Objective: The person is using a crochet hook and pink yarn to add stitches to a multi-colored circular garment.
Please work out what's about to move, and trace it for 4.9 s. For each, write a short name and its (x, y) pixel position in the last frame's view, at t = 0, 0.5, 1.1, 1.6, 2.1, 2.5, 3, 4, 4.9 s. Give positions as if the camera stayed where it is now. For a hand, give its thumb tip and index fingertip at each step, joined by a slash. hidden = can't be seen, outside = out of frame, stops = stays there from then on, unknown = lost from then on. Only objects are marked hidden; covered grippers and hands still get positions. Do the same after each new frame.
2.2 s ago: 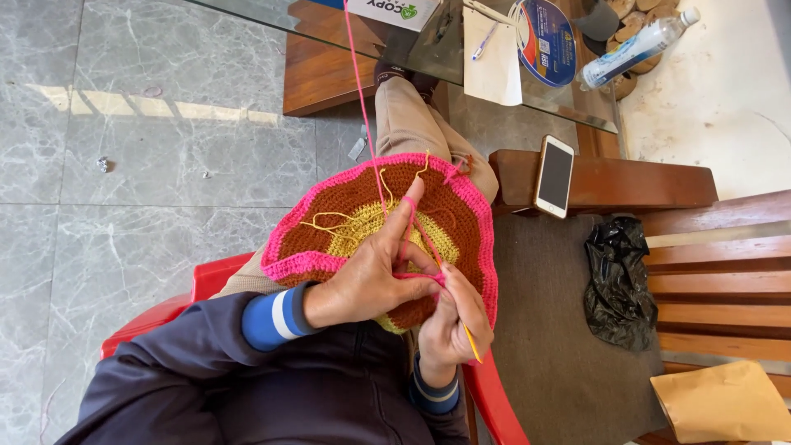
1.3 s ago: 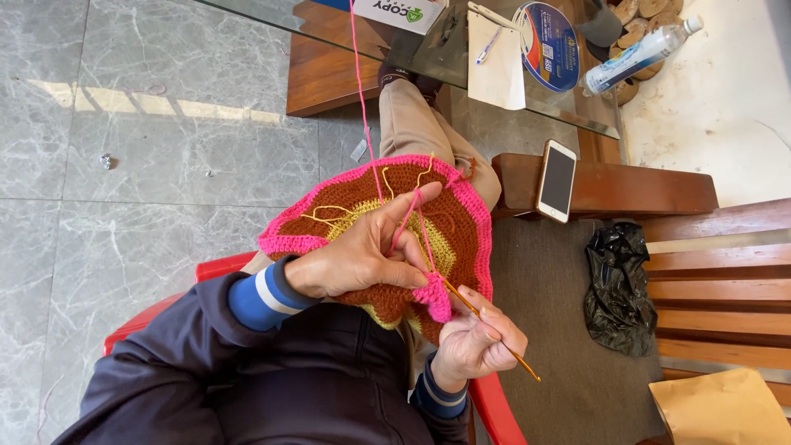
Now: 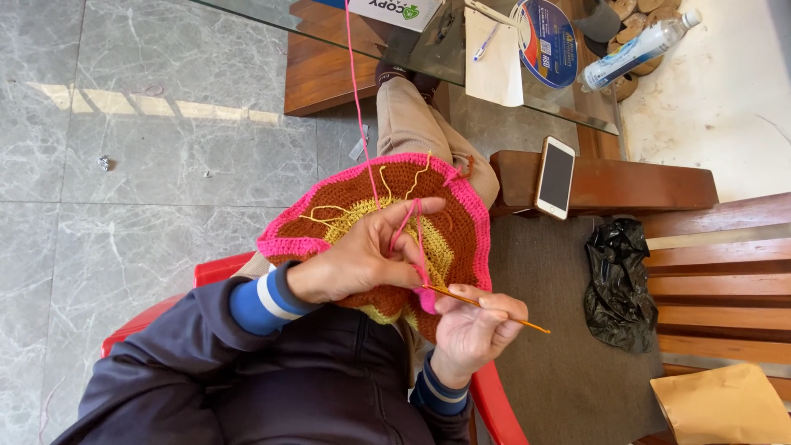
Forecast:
orange crochet hook: (486, 308) (465, 298) (497, 298) (443, 303) (489, 303) (493, 296) (455, 301) (456, 296) (488, 311)
pink yarn strand: (360, 111) (343, 111) (359, 111) (353, 111) (353, 110) (343, 112) (368, 113) stops
left hand: (426, 286)/(445, 205) (422, 285)/(444, 198) (420, 291)/(448, 217) (433, 279)/(434, 199) (428, 279)/(446, 238) (420, 255)/(381, 259) (444, 286)/(420, 183) (440, 302)/(449, 212) (405, 286)/(446, 243)
right hand: (500, 314)/(490, 302) (449, 281)/(456, 276) (516, 301)/(494, 293) (438, 294)/(442, 289) (499, 304)/(486, 296) (511, 296)/(500, 291) (457, 299)/(457, 290) (452, 288)/(452, 283) (501, 313)/(490, 303)

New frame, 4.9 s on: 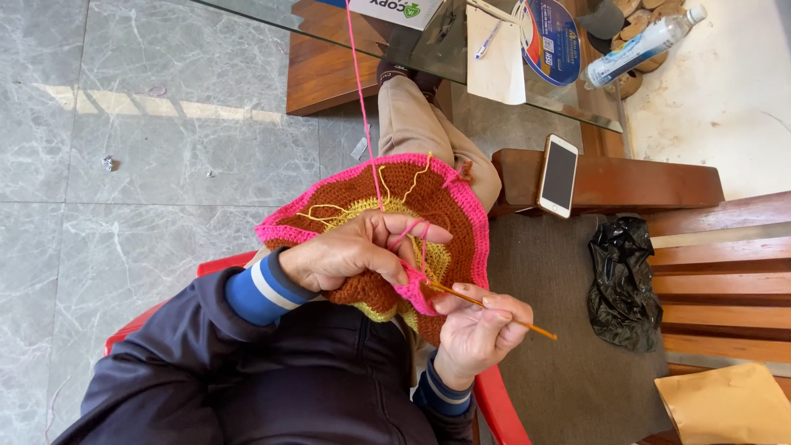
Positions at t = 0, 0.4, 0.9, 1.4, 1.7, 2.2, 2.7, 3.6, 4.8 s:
orange crochet hook: (489, 309) (485, 290) (495, 295) (504, 302) (490, 302) (483, 280) (493, 309) (478, 290) (485, 293)
pink yarn strand: (363, 111) (360, 110) (371, 111) (346, 112) (356, 111) stops
left hand: (407, 285)/(447, 241) (431, 289)/(452, 216) (389, 228)/(413, 225) (408, 226)/(391, 246) (427, 295)/(438, 180) (427, 284)/(447, 207) (427, 277)/(446, 210) (430, 275)/(449, 214) (426, 277)/(436, 265)
right hand: (503, 311)/(492, 301) (499, 292)/(484, 283) (514, 295)/(496, 291) (514, 302)/(501, 299) (492, 299)/(489, 285) (509, 287)/(493, 276) (506, 299)/(497, 295) (492, 292)/(475, 285) (498, 293)/(483, 287)

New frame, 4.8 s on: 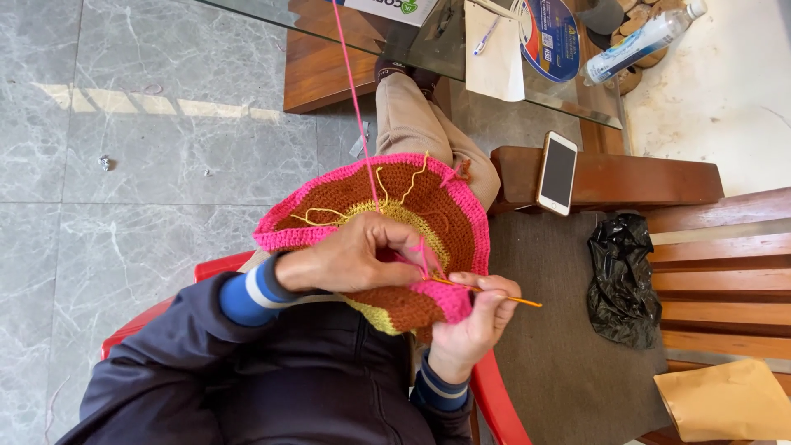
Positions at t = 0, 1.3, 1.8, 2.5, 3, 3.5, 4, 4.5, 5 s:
orange crochet hook: (484, 292) (566, 288) (597, 285) (498, 216) (518, 273) (504, 307) (482, 313) (470, 270) (452, 280)
pink, brown and yellow crocheted piece: (379, 241) (417, 247) (433, 246) (379, 234) (398, 237) (400, 245) (386, 236) stops
pink yarn strand: (357, 111) hidden hidden (71, 184) (237, 86) (260, 91) (248, 104) (238, 107) (237, 109)
right hand: (498, 292)/(483, 286) (574, 285)/(560, 275) (608, 270)/(592, 273) (496, 208)/(480, 203) (528, 268)/(515, 264) (509, 301)/(499, 294) (475, 305)/(481, 288) (486, 279)/(474, 266) (448, 283)/(453, 271)

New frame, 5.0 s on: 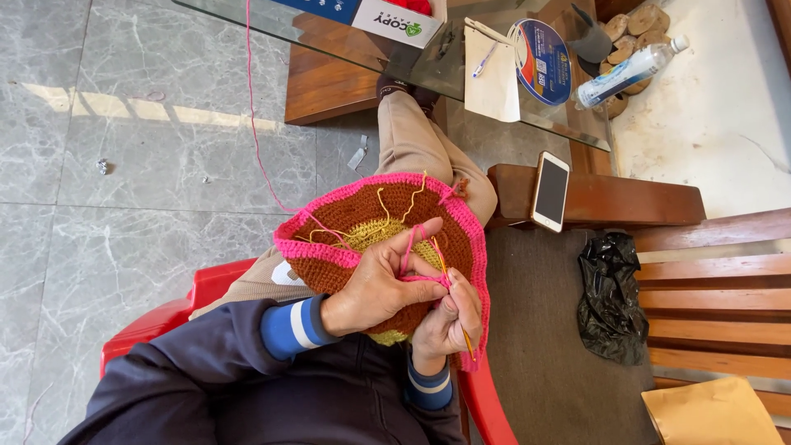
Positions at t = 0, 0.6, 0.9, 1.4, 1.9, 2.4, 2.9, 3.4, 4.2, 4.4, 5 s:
orange crochet hook: (454, 298) (476, 319) (486, 324) (501, 334) (492, 316) (509, 304) (495, 307) (480, 315) (471, 329) (445, 304) (446, 307)
left hand: (451, 296)/(446, 222) (439, 296)/(452, 259) (435, 296)/(448, 268) (435, 310)/(441, 287) (439, 301)/(433, 281) (411, 231)/(384, 247) (413, 274)/(398, 292) (438, 310)/(464, 245) (432, 285)/(454, 255) (441, 284)/(443, 232) (442, 287)/(448, 245)
right hand: (450, 301)/(454, 289) (487, 329)/(485, 314) (499, 335)/(496, 321) (510, 341)/(504, 325) (497, 318)/(486, 309) (527, 305)/(504, 300) (514, 306)/(493, 305) (480, 326)/(488, 312) (462, 320)/(464, 309) (436, 306)/(442, 298) (440, 295)/(447, 287)

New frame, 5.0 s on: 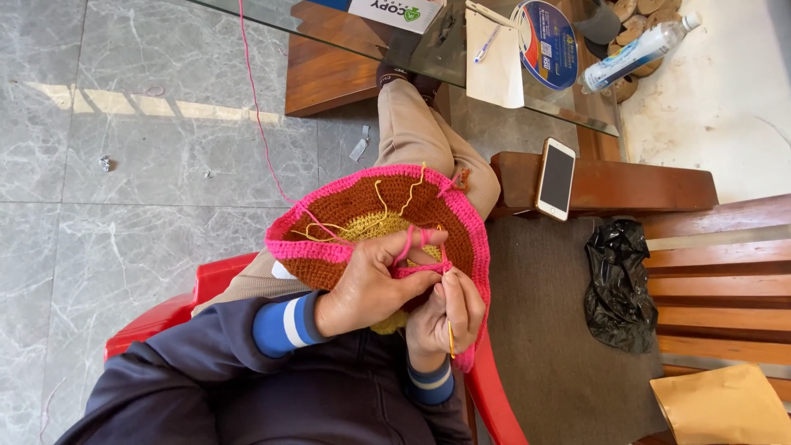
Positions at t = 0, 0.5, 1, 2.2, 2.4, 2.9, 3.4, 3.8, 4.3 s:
orange crochet hook: (447, 299) (455, 304) (453, 295) (465, 295) (456, 291) (474, 319) (465, 302) (448, 304) (471, 322)
pink yarn strand: (261, 126) (246, 117) (242, 116) (257, 122) (252, 123) stops
left hand: (442, 279)/(448, 237) (437, 271)/(438, 224) (437, 267)/(441, 221) (442, 283)/(429, 192) (435, 285)/(424, 196) (434, 286)/(449, 207) (443, 304)/(455, 228) (443, 293)/(444, 217) (433, 289)/(454, 238)
right hand: (440, 287)/(448, 279) (455, 316)/(458, 305) (446, 304)/(450, 290) (474, 292)/(462, 288) (455, 290)/(448, 276) (480, 325)/(478, 311) (469, 301)/(463, 293) (445, 306)/(450, 293) (473, 328)/(476, 314)

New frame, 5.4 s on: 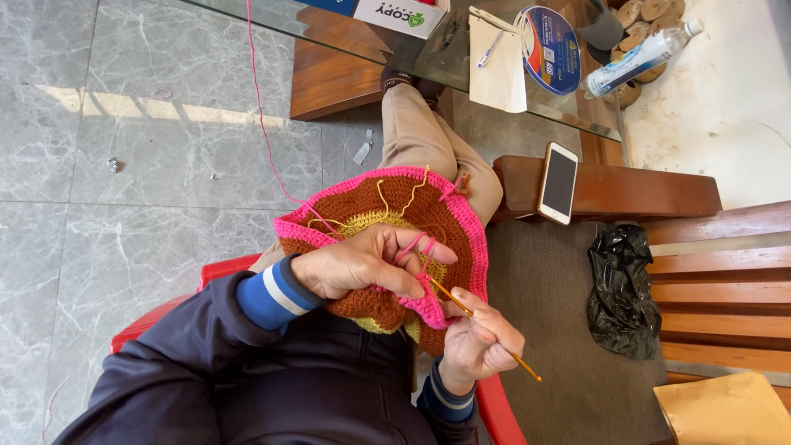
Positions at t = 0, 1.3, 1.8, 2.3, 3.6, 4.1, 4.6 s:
orange crochet hook: (484, 328) (493, 290) (497, 295) (467, 282) (483, 327) (469, 294) (482, 305)
left hand: (423, 295)/(453, 259) (408, 215)/(435, 232) (406, 241)/(431, 260) (436, 301)/(453, 211) (424, 268)/(417, 265) (440, 290)/(447, 265) (433, 320)/(447, 192)
right hand: (487, 332)/(488, 316) (512, 287)/(490, 287) (517, 292)/(495, 291) (466, 289)/(467, 278) (490, 329)/(483, 317) (480, 295)/(470, 288) (490, 299)/(481, 298)

